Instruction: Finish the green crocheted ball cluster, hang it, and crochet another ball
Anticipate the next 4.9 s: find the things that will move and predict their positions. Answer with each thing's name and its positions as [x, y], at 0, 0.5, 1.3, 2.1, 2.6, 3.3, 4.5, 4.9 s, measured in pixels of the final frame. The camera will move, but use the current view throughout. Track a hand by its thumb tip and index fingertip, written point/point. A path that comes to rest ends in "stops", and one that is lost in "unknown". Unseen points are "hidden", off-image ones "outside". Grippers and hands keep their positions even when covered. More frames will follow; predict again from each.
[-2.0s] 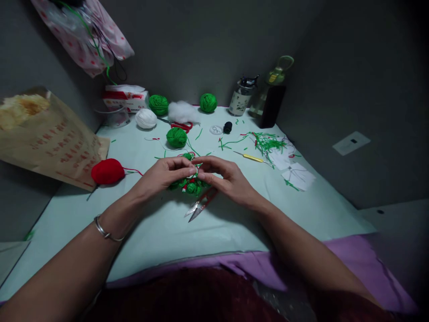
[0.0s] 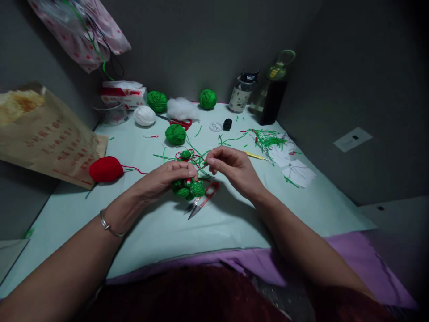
green crocheted ball cluster: [189, 188] [189, 187] [196, 191] [195, 192] [194, 191] [195, 182] [195, 182] [192, 189]
thin sewing needle: [206, 159] [199, 166] [205, 156] [203, 157] [213, 146] [210, 150] hidden [207, 156]
left hand: [200, 173]/[194, 181] [199, 171]/[192, 181] [206, 183]/[203, 186] [204, 182]/[200, 185] [202, 177]/[200, 182] [202, 169]/[200, 172] [202, 172]/[201, 173] [204, 175]/[199, 178]
right hand: [206, 160]/[208, 164] [202, 168]/[198, 168] [205, 160]/[207, 164] [206, 160]/[206, 164] [216, 152]/[215, 155] [209, 155]/[212, 158] [197, 166]/[197, 167] [210, 157]/[208, 164]

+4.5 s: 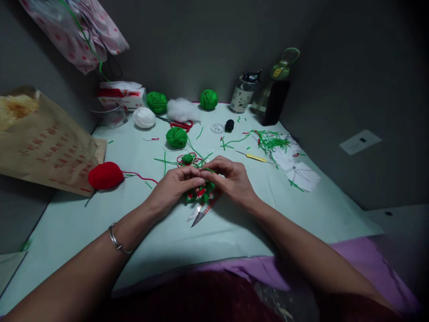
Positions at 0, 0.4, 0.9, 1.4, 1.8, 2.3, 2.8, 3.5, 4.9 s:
thin sewing needle: hidden [212, 163] [206, 170] [205, 166] [204, 163] [203, 165] [212, 162] [203, 167] [202, 168]
left hand: [206, 179]/[205, 180] [208, 182]/[203, 186] [204, 177]/[201, 176] [201, 168]/[204, 173] [198, 168]/[202, 163] [194, 171]/[205, 164] [198, 175]/[209, 167] [195, 172]/[209, 162] [196, 174]/[206, 163]
right hand: [201, 173]/[201, 174] [214, 164]/[213, 171] [205, 167]/[209, 167] [202, 179]/[195, 180] [214, 167]/[204, 163] [208, 168]/[204, 167] [215, 160]/[217, 159] [206, 171]/[204, 172] [203, 170]/[200, 175]

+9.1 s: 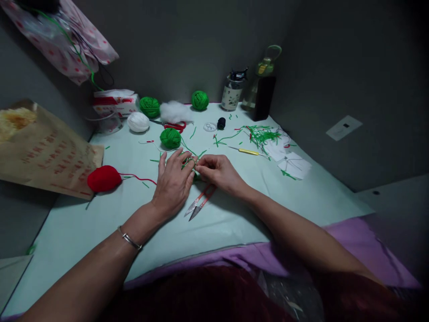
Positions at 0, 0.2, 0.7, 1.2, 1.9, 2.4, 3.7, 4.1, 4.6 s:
green crocheted ball cluster: [196, 175] [196, 173] [197, 173] [195, 173] [195, 173] [185, 180] [189, 176] stops
thin sewing needle: [194, 165] [196, 163] [197, 163] [195, 164] [195, 164] hidden [195, 160] [197, 157] [199, 156]
left hand: [192, 172]/[198, 160] [191, 173]/[198, 161] [190, 172]/[199, 162] [190, 173]/[198, 163] [191, 173]/[196, 169] [187, 166]/[186, 166] [192, 176]/[185, 167] [190, 173]/[190, 169] [189, 171]/[198, 165]
right hand: [196, 167]/[199, 172] [197, 167]/[199, 171] [197, 167]/[199, 171] [197, 168]/[199, 171] [195, 169]/[201, 173] [191, 169]/[192, 174] [195, 163]/[199, 164] [199, 156]/[205, 157] [206, 149]/[209, 152]

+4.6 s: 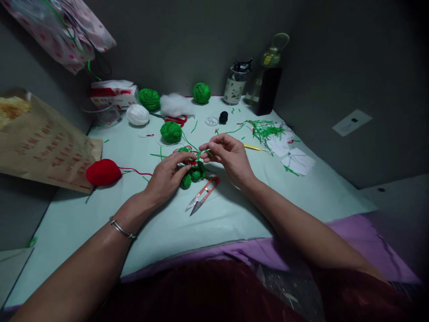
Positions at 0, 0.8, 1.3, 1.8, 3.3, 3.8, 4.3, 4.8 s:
green crocheted ball cluster: [192, 173] [190, 171] [189, 172] [190, 172] [194, 177] [191, 181] [191, 182] [194, 180]
left hand: [191, 166]/[200, 159] [190, 160]/[190, 157] [189, 157]/[190, 154] [190, 158]/[193, 156] [195, 162]/[192, 159] [197, 168]/[192, 165] [199, 167]/[197, 158] [196, 165]/[196, 159]
right hand: [209, 142]/[212, 145] [201, 154]/[197, 153] [200, 161]/[194, 163] [199, 163]/[193, 164] [199, 163]/[195, 161] [194, 168]/[189, 171] [195, 164]/[190, 165] [196, 160]/[190, 162]

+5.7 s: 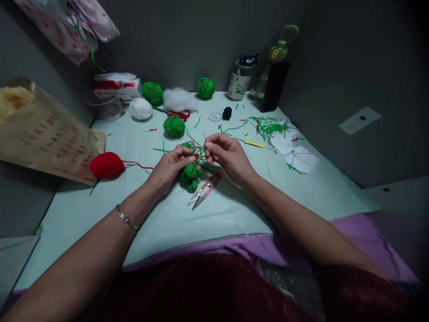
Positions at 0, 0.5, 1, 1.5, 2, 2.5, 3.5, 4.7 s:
green crocheted ball cluster: [191, 174] [191, 166] [190, 164] [191, 165] [193, 167] [197, 172] [195, 173] [173, 162]
thin sewing needle: [204, 139] [198, 156] [197, 158] [197, 159] hidden hidden hidden hidden
left hand: [199, 158]/[197, 156] [194, 153]/[189, 149] [192, 151]/[187, 147] [194, 155]/[191, 150] [197, 156]/[192, 156] [202, 162]/[201, 163] [203, 159]/[199, 160] [185, 145]/[183, 146]
right hand: [204, 144]/[206, 146] [200, 157]/[198, 160] [199, 160]/[198, 163] [200, 161]/[200, 165] [198, 157]/[199, 160] [201, 151]/[198, 156] [223, 151]/[219, 152] [204, 184]/[202, 177]

